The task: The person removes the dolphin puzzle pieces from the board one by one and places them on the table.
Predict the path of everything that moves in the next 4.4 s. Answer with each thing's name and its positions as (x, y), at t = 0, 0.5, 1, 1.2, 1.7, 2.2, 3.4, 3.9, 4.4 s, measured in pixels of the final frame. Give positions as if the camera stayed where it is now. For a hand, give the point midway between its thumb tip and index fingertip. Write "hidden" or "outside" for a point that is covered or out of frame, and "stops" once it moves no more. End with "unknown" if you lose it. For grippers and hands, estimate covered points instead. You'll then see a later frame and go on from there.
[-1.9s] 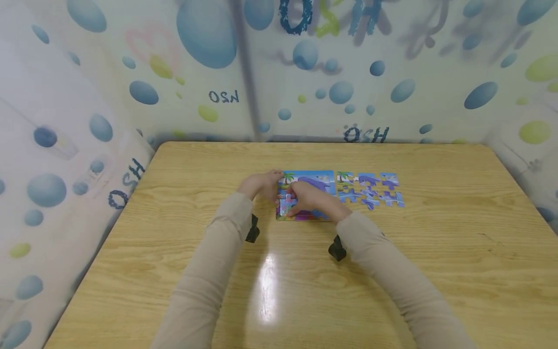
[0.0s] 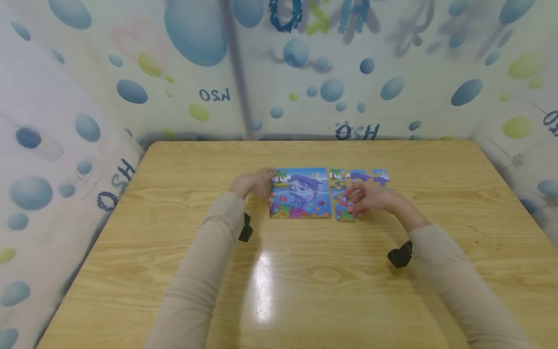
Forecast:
puzzle piece with purple coral: (299, 210) (299, 210) (299, 210) (299, 210) (298, 210) (297, 210) (317, 204) (355, 206) (369, 215)
right hand: (342, 204) (343, 206) (319, 198) (306, 197) (289, 204) (289, 205) (311, 197) (349, 202) (366, 211)

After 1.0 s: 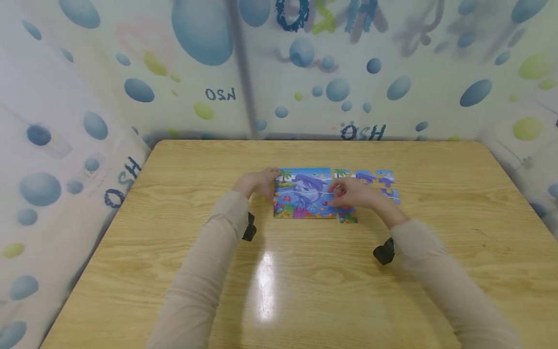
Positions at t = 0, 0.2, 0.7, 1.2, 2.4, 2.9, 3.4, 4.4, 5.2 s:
puzzle piece with purple coral: (303, 210) (303, 210) (302, 210) (301, 210) (321, 204) (360, 207) (374, 217) stops
right hand: (324, 199) (311, 198) (293, 204) (293, 205) (316, 198) (354, 203) (371, 212) (326, 197) (314, 202)

